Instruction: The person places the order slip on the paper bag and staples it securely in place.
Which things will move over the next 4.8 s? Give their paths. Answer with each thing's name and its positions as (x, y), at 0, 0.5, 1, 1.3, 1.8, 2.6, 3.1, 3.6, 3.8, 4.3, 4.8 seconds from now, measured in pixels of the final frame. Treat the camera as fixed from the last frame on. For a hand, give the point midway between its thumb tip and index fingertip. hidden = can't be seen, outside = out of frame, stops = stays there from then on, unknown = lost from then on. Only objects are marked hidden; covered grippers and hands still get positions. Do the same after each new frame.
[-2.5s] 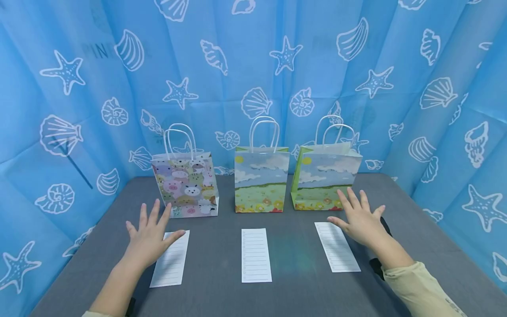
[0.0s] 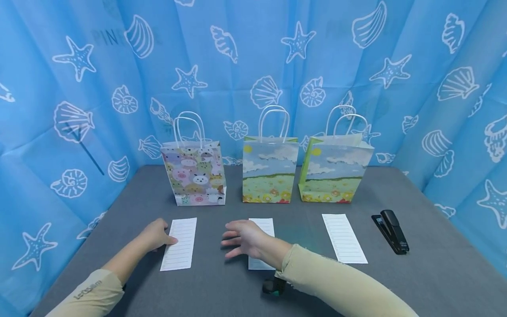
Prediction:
white lined order slip: (180, 244) (180, 244) (179, 240) (179, 240) (184, 238) (190, 213) (189, 194) (188, 184) (189, 181) (188, 174) (190, 171)
left hand: (175, 235) (176, 238) (178, 236) (182, 234) (185, 233) (189, 208) (188, 185) (182, 170) (183, 167) (183, 160) (184, 159)
right hand: (233, 226) (209, 236) (204, 232) (198, 230) (199, 228) (202, 201) (200, 180) (199, 168) (200, 163) (208, 134) (203, 146)

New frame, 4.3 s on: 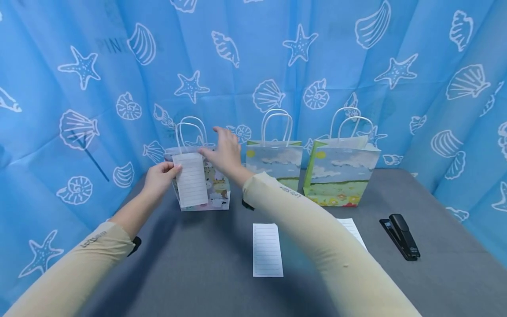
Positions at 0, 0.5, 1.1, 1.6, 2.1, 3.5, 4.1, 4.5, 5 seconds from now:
left hand: (185, 165) (187, 164) (184, 161) (188, 154) stops
right hand: (210, 139) (206, 151) (208, 157) (206, 158) (208, 158) (232, 146) (308, 138) (360, 138) (406, 168)

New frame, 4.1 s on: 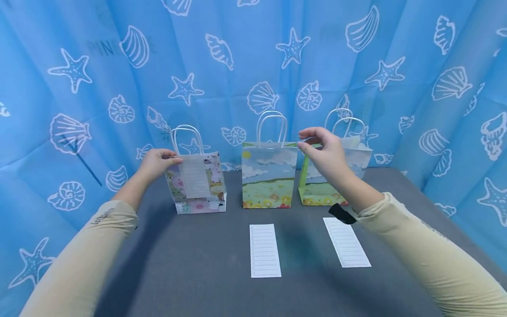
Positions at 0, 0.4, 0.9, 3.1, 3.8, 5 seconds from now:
black stapler: (394, 232) (394, 232) (394, 232) (401, 208) (379, 200) (331, 198)
right hand: (303, 139) (353, 138) (397, 166) (402, 208) (395, 200) (347, 185)

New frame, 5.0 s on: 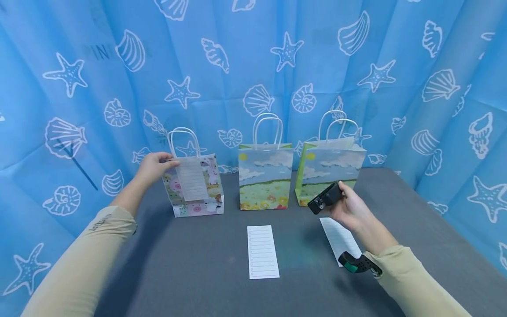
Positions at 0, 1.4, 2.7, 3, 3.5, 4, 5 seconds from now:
black stapler: (326, 198) (262, 202) (200, 133) (196, 132) (193, 136) (190, 141) (188, 139)
right hand: (341, 185) (266, 186) (201, 135) (198, 133) (195, 136) (192, 142) (189, 139)

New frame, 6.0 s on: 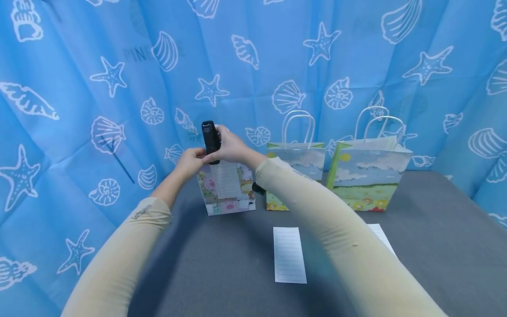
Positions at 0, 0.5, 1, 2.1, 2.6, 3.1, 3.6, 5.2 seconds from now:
black stapler: (212, 142) (218, 141) (220, 140) (220, 142) (219, 141) (218, 141) (222, 141) (347, 157)
left hand: (214, 157) (219, 158) (218, 160) (229, 162) (228, 161) (225, 160) (223, 161) (211, 157)
right hand: (214, 142) (220, 141) (220, 141) (221, 143) (219, 142) (217, 141) (221, 140) (355, 147)

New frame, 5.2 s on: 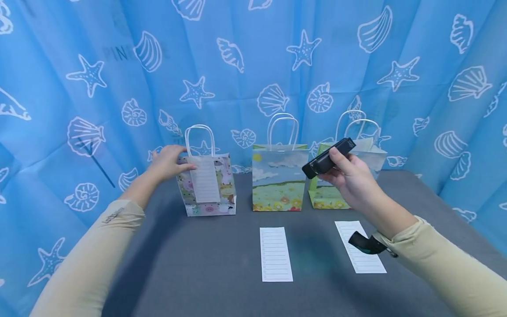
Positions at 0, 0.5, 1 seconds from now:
black stapler: (329, 158) (374, 181) (405, 196)
left hand: (197, 158) (183, 156) (175, 167)
right hand: (336, 148) (388, 170) (419, 187)

